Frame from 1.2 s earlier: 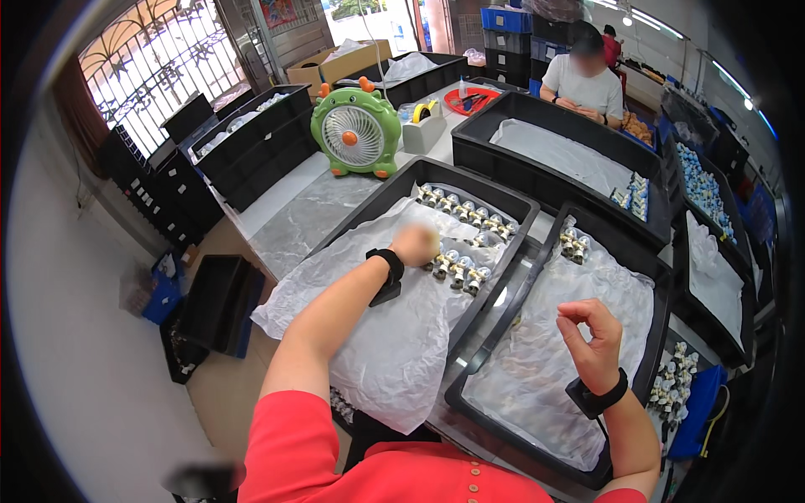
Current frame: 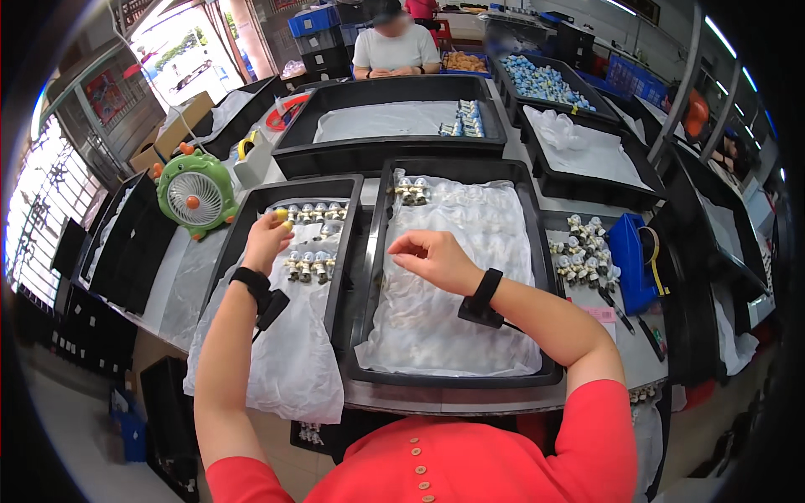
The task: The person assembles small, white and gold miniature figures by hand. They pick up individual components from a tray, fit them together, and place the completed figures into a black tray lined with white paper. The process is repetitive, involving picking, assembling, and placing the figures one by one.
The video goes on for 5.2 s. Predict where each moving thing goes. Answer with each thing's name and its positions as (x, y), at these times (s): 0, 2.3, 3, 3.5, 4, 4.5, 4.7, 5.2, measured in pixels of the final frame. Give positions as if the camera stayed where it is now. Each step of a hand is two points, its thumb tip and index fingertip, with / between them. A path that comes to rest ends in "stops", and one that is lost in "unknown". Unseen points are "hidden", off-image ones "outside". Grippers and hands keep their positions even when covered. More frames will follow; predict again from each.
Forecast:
white and gold miniature figure: (420, 191) (384, 254) (385, 252) (381, 275) (378, 272) stops
left hand: (288, 227)/(288, 216) (377, 262)/(378, 236) (364, 255)/(376, 236) (357, 245)/(401, 249) (354, 245)/(400, 248) (356, 245)/(400, 248) (357, 246)/(401, 247) (362, 251)/(399, 246)
right hand: (401, 258)/(396, 253) (393, 287)/(382, 225) (395, 284)/(392, 216) (392, 298)/(371, 234) (388, 303)/(374, 224) (389, 306)/(380, 230) stops

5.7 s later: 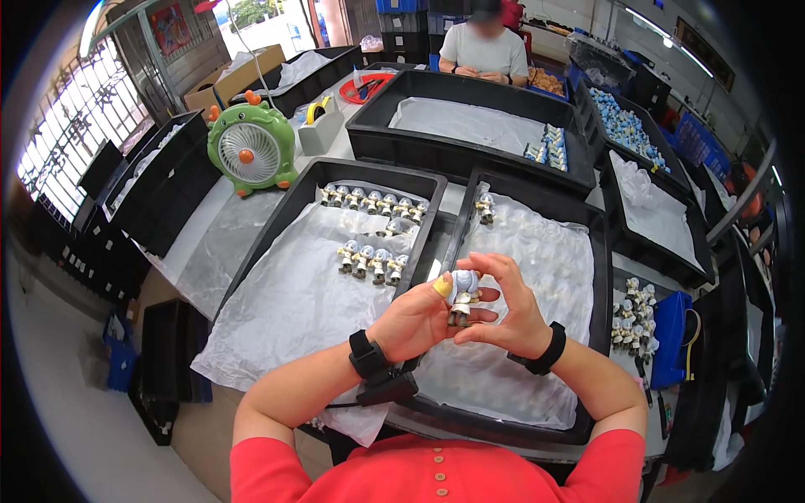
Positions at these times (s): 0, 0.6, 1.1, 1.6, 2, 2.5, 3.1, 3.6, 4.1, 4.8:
white and gold miniature figure: (463, 297) (367, 216) (334, 245) (342, 248) (339, 249) stops
white and gold miniature figure: (484, 209) (484, 209) (484, 209) (489, 209) (493, 201) (469, 266) (472, 266) (470, 261) (476, 269) (476, 285)
left hand: (446, 271)/(482, 272) (376, 211)/(379, 193) (334, 245)/(331, 234) (344, 245)/(341, 236) (369, 228)/(365, 212) (466, 287)/(464, 230) (471, 285)/(466, 238) (460, 271)/(466, 238) (458, 270)/(475, 246) (468, 279)/(476, 264)
right hand: (456, 344)/(473, 259) (467, 318)/(472, 267) (476, 287)/(474, 264) (494, 221)/(505, 212) (493, 220)/(501, 216) (477, 293)/(473, 270) (477, 299)/(473, 279) (476, 299)/(488, 271) (476, 308)/(490, 231) (475, 312)/(484, 243)

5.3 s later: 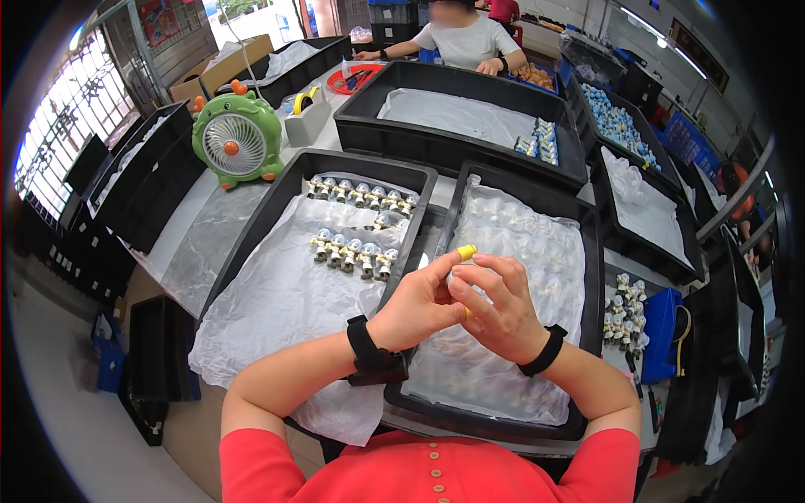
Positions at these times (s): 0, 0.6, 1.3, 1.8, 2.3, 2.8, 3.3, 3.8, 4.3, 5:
white and gold miniature figure: (458, 287) (457, 293) (461, 282) (461, 278) (455, 278) (455, 274) (452, 279) (451, 276) (467, 252) (459, 270)
left hand: (466, 309)/(472, 254) (462, 281)/(470, 241) (445, 251)/(477, 241) (444, 249)/(474, 242) (440, 250)/(471, 254) (439, 248)/(465, 238) (432, 253)/(469, 240) (432, 254)/(467, 236) (447, 255)/(458, 230) (461, 267)/(456, 236)
right hand: (467, 303)/(450, 281) (455, 328)/(466, 267) (452, 325)/(472, 251) (458, 319)/(470, 250) (464, 307)/(480, 260) (467, 303)/(482, 269) (465, 306)/(474, 279) (466, 302)/(471, 289) (494, 268)/(490, 247) (490, 273)/(475, 255)

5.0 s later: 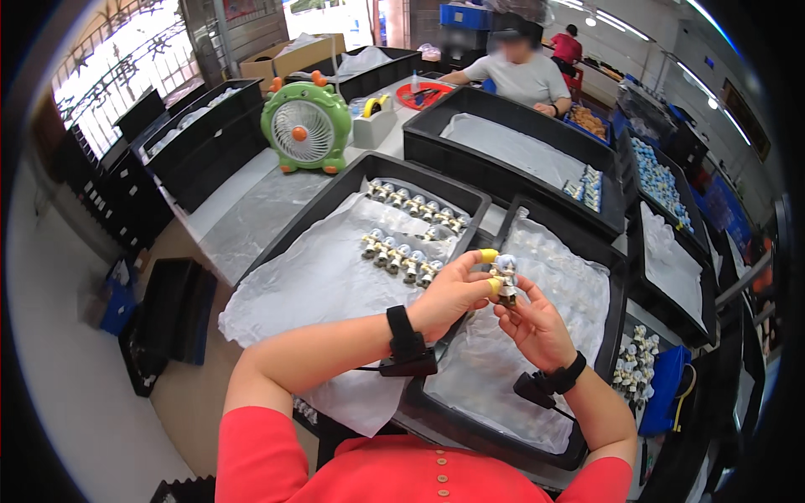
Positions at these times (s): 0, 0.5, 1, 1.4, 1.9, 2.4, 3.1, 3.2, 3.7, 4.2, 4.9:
white and gold miniature figure: (506, 279) (516, 287) (398, 194) (348, 234) (350, 236) stops
left hand: (499, 285)/(497, 257) (511, 307)/(507, 259) (402, 197)/(396, 180) (347, 234)/(345, 226) (354, 234)/(354, 225) (340, 229)/(339, 215) (382, 267)/(371, 230) (391, 281)/(383, 238) (385, 269)/(385, 237) (403, 284)/(408, 254) (397, 270)/(404, 239)
right hand: (522, 296)/(511, 278) (517, 304)/(495, 278) (523, 297)/(510, 267) (518, 299)/(507, 272) (511, 304)/(499, 278) (508, 308)/(495, 287) (510, 309)/(496, 293) (508, 308)/(496, 293) (506, 310)/(493, 295) (502, 313)/(488, 296) (515, 300)/(500, 282)

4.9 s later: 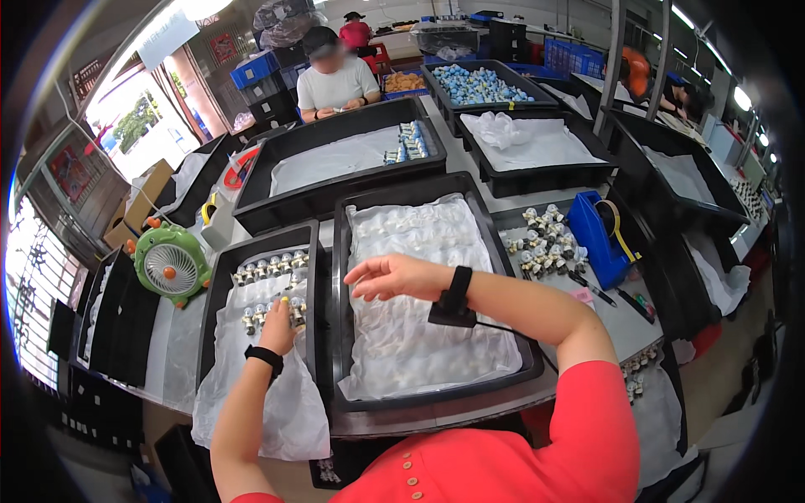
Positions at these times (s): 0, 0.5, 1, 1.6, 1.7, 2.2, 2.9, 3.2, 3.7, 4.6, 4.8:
white tissue paper sheet: (421, 302) (421, 302) (421, 302) (410, 296) (413, 299) (412, 270) (407, 231) stops
white and gold miniature figure: hidden hidden hidden hidden hidden (368, 379) (368, 379) (378, 381) (368, 346) (358, 303) (357, 303)
left hand: (298, 326)/(286, 299) (319, 312)/(321, 294) (336, 319)/(345, 302) (318, 301)/(326, 287) (316, 301)/(324, 288) (314, 300)/(320, 289) (319, 303)/(326, 291) (322, 306)/(329, 293) (356, 323)/(360, 305) (363, 317)/(349, 278) (361, 314)/(352, 281)
right hand: (359, 290)/(349, 284) (417, 303)/(411, 292) (442, 299)/(444, 283) (420, 382)/(414, 369) (422, 382)/(418, 373) (416, 243)/(419, 248) (393, 383)/(373, 361) (402, 392)/(374, 370) (399, 364)/(362, 337) (378, 334)/(356, 279) (378, 331)/(355, 278)

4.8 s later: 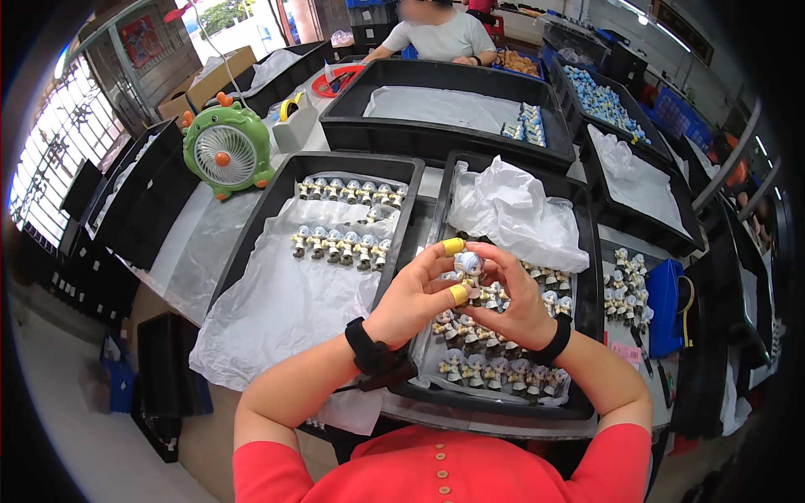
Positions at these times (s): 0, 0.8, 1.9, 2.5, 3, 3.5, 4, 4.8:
white and gold miniature figure: (468, 275) (468, 272) (464, 267) (466, 280) (465, 289) (465, 271) (452, 256) (453, 257)
red and black pen tool: (605, 349) (605, 349) (605, 349) (605, 349) (593, 318) (647, 285) (487, 277) (476, 285)
left hand: (467, 289)/(462, 245) (456, 277)/(461, 250) (453, 276)/(456, 243) (450, 292)/(450, 257) (459, 302)/(468, 261) (463, 288)/(467, 241) (441, 262)/(455, 232) (441, 259)/(458, 233)
right hand: (468, 311)/(475, 246) (469, 311)/(474, 263) (476, 307)/(481, 295) (642, 287)/(638, 287) (591, 330)/(599, 319) (643, 277)/(641, 261) (491, 293)/(474, 262) (483, 305)/(466, 269)

